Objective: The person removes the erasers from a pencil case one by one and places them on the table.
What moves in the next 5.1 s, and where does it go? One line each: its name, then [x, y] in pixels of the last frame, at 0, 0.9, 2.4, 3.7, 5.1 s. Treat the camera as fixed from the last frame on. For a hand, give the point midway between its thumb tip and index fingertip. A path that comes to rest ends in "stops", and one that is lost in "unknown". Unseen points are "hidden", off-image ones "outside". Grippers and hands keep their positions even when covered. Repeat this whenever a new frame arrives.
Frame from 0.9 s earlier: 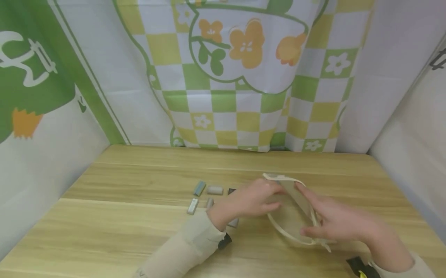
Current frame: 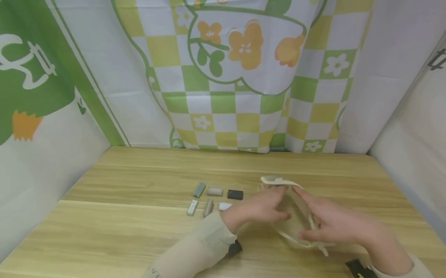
left hand: [283, 196] [274, 206] [273, 208] [274, 218] [278, 222]

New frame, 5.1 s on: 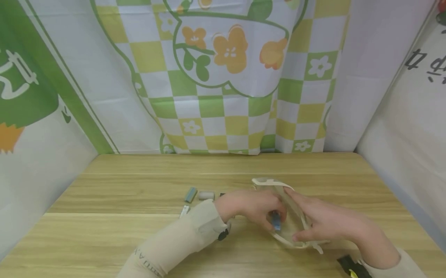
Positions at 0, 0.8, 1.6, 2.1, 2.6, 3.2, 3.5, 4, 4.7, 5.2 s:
blue eraser: [276, 221] [271, 218] [256, 214] [242, 211] [228, 208] [214, 209] [208, 211] [200, 207] [185, 201] [180, 201]
left hand: [269, 223] [263, 220] [251, 217] [238, 214] [223, 210] [210, 212] [204, 213] [197, 211] [182, 203] [178, 202]

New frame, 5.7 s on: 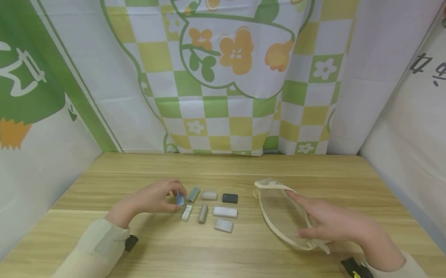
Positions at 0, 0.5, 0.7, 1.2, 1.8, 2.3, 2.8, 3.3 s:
beige mesh pencil case: [289, 216] [289, 216] [289, 217] [293, 215] [297, 212] [298, 212] stops
right hand: [282, 209] [280, 209] [279, 211] [282, 219] [284, 224] [285, 229] [286, 237] unknown

